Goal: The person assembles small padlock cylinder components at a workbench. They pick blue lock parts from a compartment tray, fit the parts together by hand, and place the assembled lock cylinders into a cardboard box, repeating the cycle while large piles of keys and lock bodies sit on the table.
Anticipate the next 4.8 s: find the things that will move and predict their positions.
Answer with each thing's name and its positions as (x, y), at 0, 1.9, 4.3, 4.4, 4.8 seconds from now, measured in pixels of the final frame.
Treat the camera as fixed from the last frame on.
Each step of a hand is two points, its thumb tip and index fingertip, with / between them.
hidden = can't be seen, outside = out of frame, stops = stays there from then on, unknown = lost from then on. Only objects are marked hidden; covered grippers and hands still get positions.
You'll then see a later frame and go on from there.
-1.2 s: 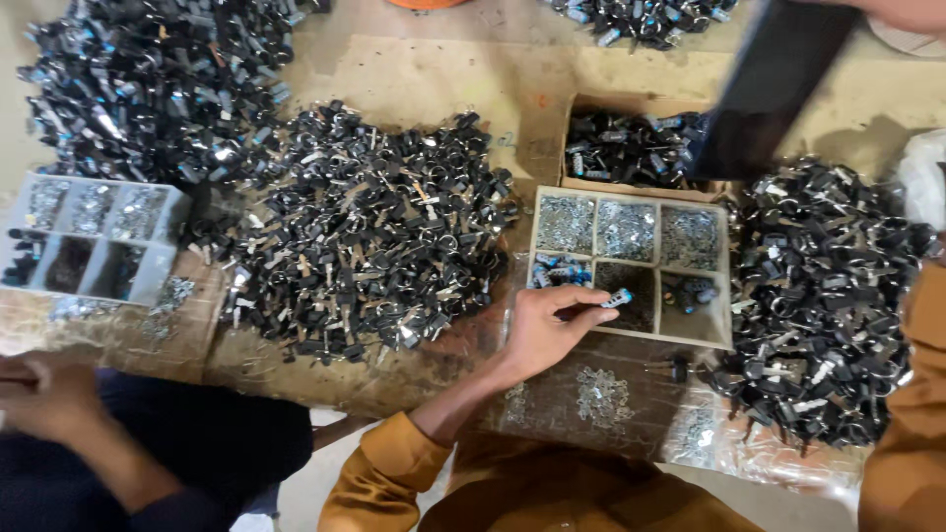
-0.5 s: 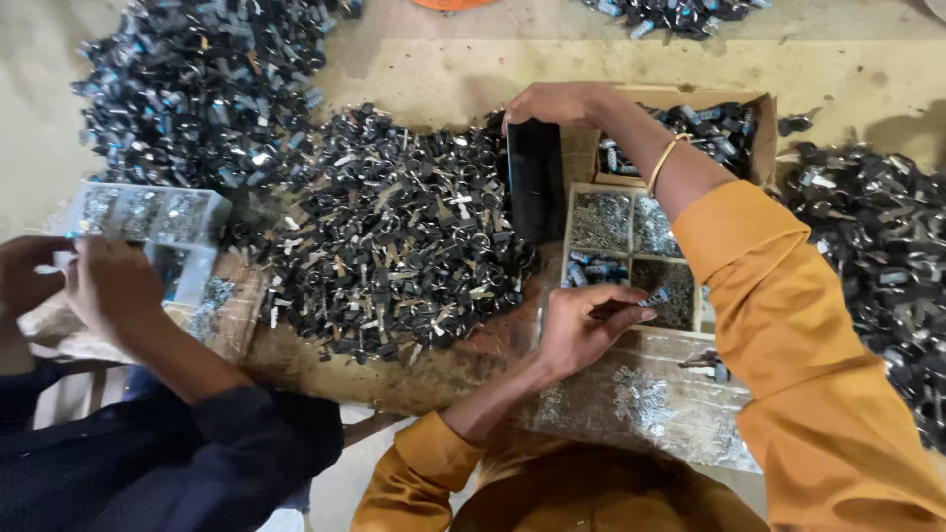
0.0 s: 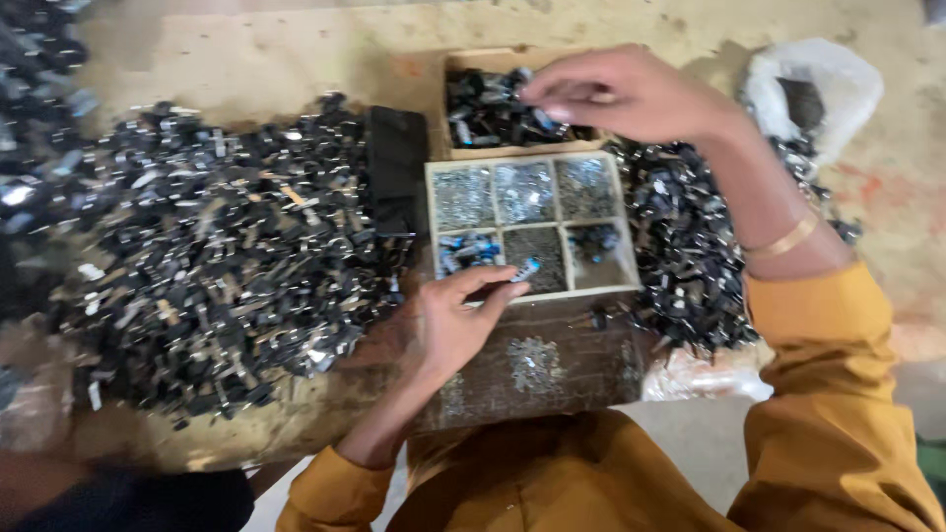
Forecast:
white plastic bag of small parts: (810, 96) hidden hidden (905, 75) (905, 75)

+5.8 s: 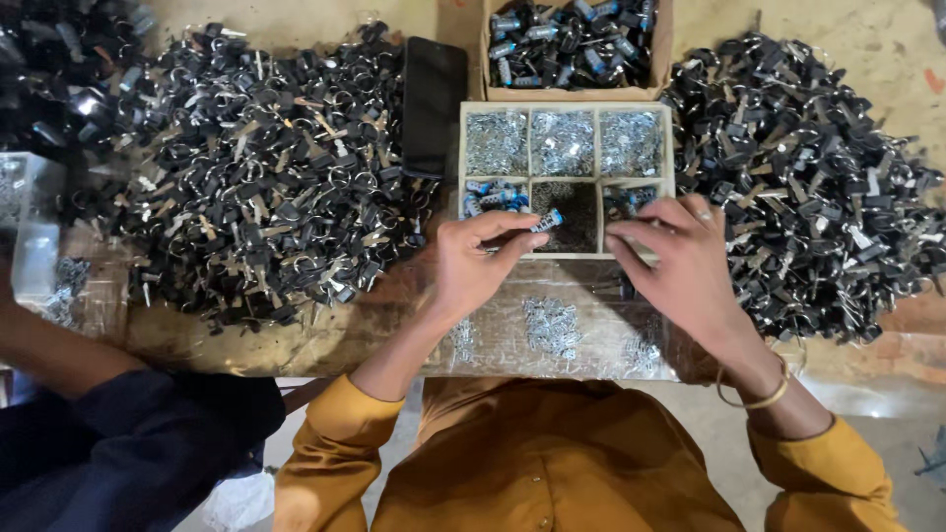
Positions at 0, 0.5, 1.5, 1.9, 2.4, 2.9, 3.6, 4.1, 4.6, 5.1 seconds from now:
right hand: (613, 243)/(616, 232) (577, 219)/(575, 213) (560, 219)/(554, 207) (552, 225)/(541, 216) (560, 222)/(556, 210) (557, 212)/(551, 203) (545, 219)/(542, 206) (550, 223)/(542, 210) (560, 211)/(555, 189) (629, 282)/(631, 266)

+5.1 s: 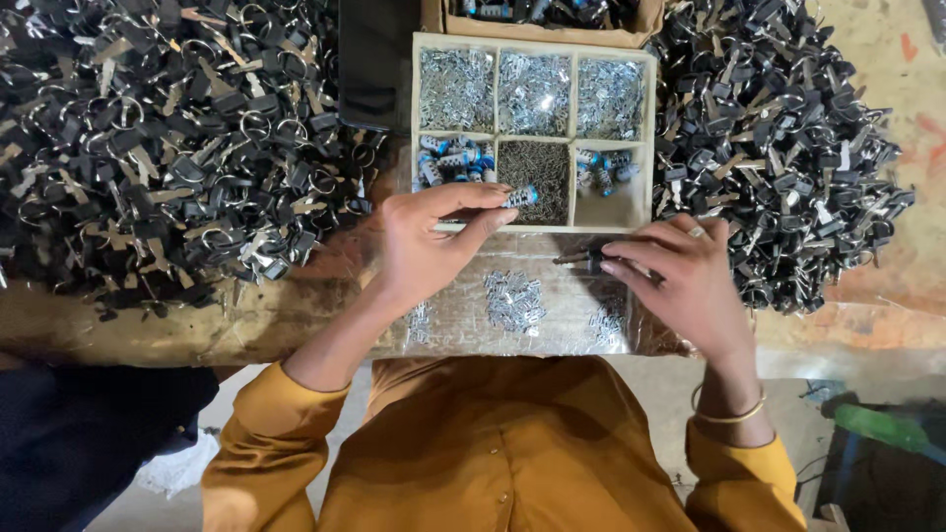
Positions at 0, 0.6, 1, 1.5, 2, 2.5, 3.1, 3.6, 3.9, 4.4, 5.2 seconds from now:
blue and silver lock cylinder: (520, 197) (485, 306) (490, 372) (505, 362) (507, 358) (505, 360) (503, 357) (503, 361) (511, 372) (491, 359) (483, 363)
left hand: (506, 212)/(500, 194) (471, 320)/(462, 308) (481, 382)/(477, 362) (496, 377)/(492, 358) (498, 375)/(493, 357) (497, 376)/(494, 362) (496, 374)/(490, 357) (497, 376)/(493, 361) (499, 386)/(496, 373) (487, 376)/(479, 359) (473, 380)/(469, 367)
right hand: (608, 267)/(611, 249) (588, 294)/(592, 280) (537, 371)/(547, 349) (552, 373)/(553, 364) (525, 365)/(532, 345) (525, 371)/(524, 354) (535, 365)/(539, 357) (519, 372)/(542, 349) (526, 380)/(535, 362) (530, 375)/(536, 370) (488, 375)/(490, 366)

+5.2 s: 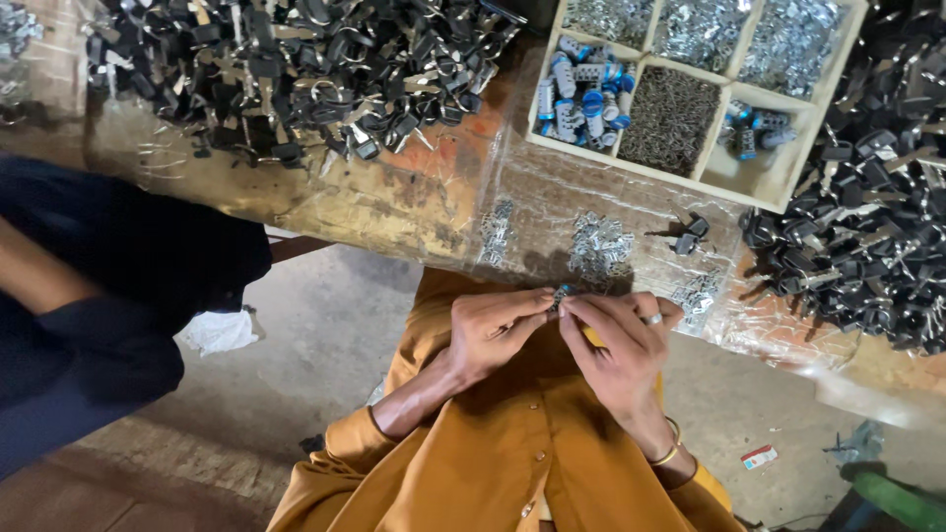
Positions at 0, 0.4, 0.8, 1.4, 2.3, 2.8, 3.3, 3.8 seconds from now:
blue and silver lock cylinder: (560, 299) (487, 281) (510, 284) (568, 302) (575, 295) stops
left hand: (544, 313)/(544, 298) (483, 300)/(472, 285) (505, 300)/(495, 285) (556, 314)/(556, 297) (563, 309)/(559, 294) stops
right hand: (566, 311)/(573, 300) (519, 289)/(523, 258) (548, 305)/(548, 292) (575, 319)/(592, 304) (652, 329)/(661, 319) (654, 335)/(662, 326) (649, 331)/(672, 323) (604, 323)/(608, 315)

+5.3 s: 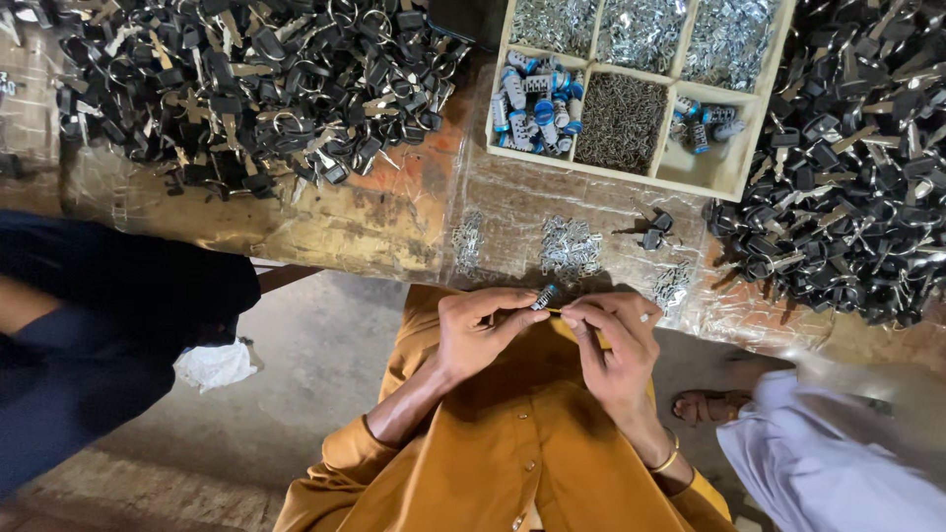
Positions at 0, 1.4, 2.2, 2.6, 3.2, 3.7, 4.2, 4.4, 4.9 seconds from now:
blue and silver lock cylinder: (544, 297) (560, 331) (565, 334) (563, 344) (567, 354) (568, 348) (573, 353) (572, 347) (578, 347)
left hand: (537, 314)/(530, 296) (550, 332)/(510, 327) (555, 336)/(506, 332) (555, 348)/(536, 331) (563, 352)/(509, 338) (556, 345)/(505, 335) (559, 346)/(504, 336) (562, 345)/(508, 334) (561, 341)/(513, 330)
right hand: (570, 313)/(576, 307) (565, 345)/(566, 317) (573, 352)/(570, 324) (572, 358)/(573, 331) (569, 358)/(575, 336) (565, 357)/(574, 332) (576, 361)/(580, 335) (580, 361)/(581, 332) (584, 363)/(588, 332)

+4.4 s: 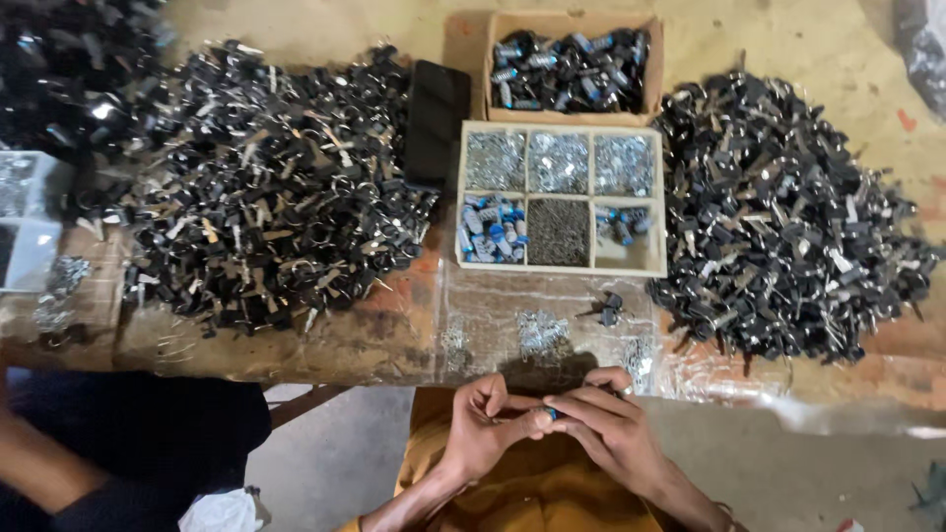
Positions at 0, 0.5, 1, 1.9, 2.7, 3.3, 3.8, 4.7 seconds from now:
blue and silver lock cylinder: (548, 414) (554, 414) (554, 415) (536, 398) (536, 392) hidden hidden hidden
pair of black-headed keys on a ring: (608, 309) (608, 309) (608, 309) (610, 312) (566, 394) hidden hidden hidden
left hand: (540, 414)/(494, 411) (540, 412)/(498, 409) (546, 412)/(502, 405) (524, 399)/(481, 403) (525, 391)/(484, 397) (521, 432)/(495, 418) (515, 421)/(507, 408) (590, 244)/(620, 231)
right hand: (558, 427)/(551, 398) (562, 428)/(557, 398) (563, 430)/(558, 400) (604, 336)/(605, 310) (560, 405)/(551, 393) (676, 198)/(653, 189) (648, 202)/(643, 187) (748, 312)/(752, 315)

